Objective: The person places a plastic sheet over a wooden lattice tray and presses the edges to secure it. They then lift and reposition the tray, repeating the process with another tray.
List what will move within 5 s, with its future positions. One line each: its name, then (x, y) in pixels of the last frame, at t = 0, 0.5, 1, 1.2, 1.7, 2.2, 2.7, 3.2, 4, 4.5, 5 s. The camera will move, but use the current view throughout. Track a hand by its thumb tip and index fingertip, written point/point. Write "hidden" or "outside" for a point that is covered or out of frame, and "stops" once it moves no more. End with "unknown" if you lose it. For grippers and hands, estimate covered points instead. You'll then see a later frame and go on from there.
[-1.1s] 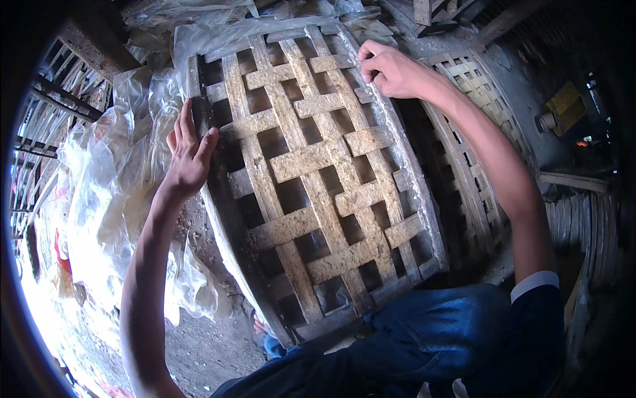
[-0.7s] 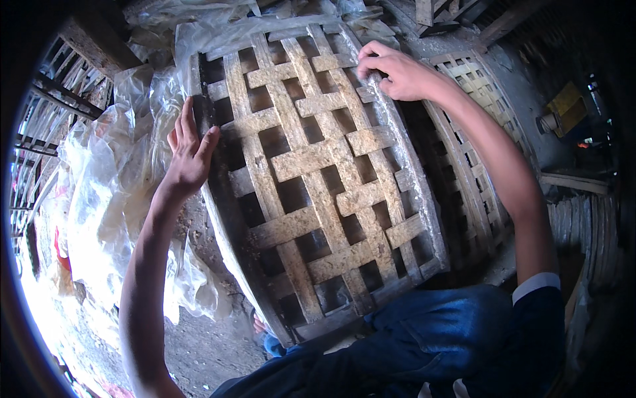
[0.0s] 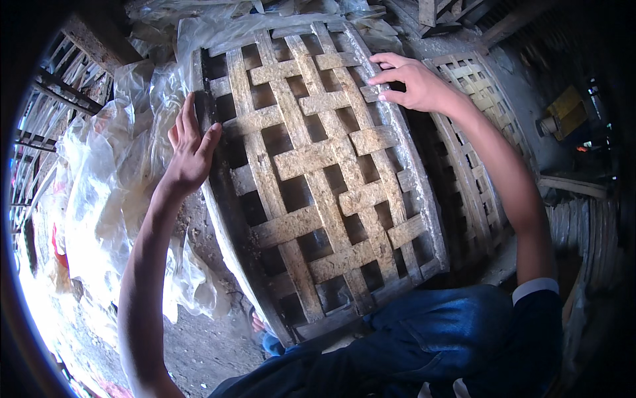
left hand: (214, 126)/(189, 93) (214, 125)/(190, 93) (217, 125)/(192, 93) (216, 125)/(191, 93) (213, 131)/(188, 97) (220, 127)/(194, 93) (214, 131)/(189, 96) (220, 126)/(193, 93) (223, 128)/(193, 96) (230, 125)/(199, 95) (229, 127)/(196, 95)
right hand: (385, 94)/(373, 81) (381, 96)/(384, 91) (385, 99)/(391, 98) (382, 92)/(382, 94) (217, 302)/(213, 299) (378, 87)/(389, 74) (387, 77)/(385, 67) (375, 85)/(376, 82) (216, 80)/(219, 66) (217, 77)/(219, 68) (212, 68)/(214, 60)

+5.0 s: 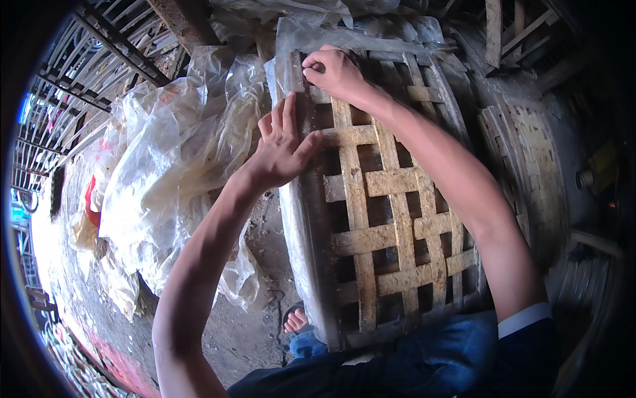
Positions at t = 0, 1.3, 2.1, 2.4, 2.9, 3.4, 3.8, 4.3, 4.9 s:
left hand: (318, 134)/(285, 94) (230, 85)/(232, 80) (292, 116)/(288, 95) (294, 119)/(288, 94) (287, 126)/(299, 100) (290, 125)/(300, 103) (284, 126)/(298, 102) (296, 121)/(304, 98) (283, 125)/(295, 102)
right hand: (303, 72)/(305, 65) (251, 214)/(244, 189) (324, 146)/(329, 144) (291, 213)/(301, 213) (342, 180)/(341, 156) (324, 170)/(333, 163) (297, 242)/(292, 241) (352, 258)/(348, 231) (343, 255)/(342, 249)

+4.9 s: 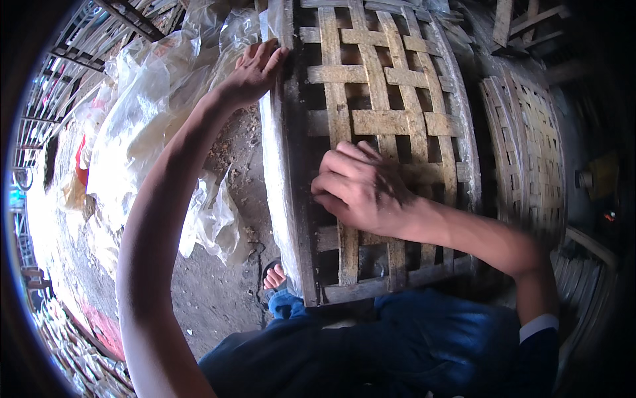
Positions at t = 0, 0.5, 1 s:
right hand: (324, 199)/(323, 191) (281, 254)/(284, 244) (296, 230)/(290, 205)

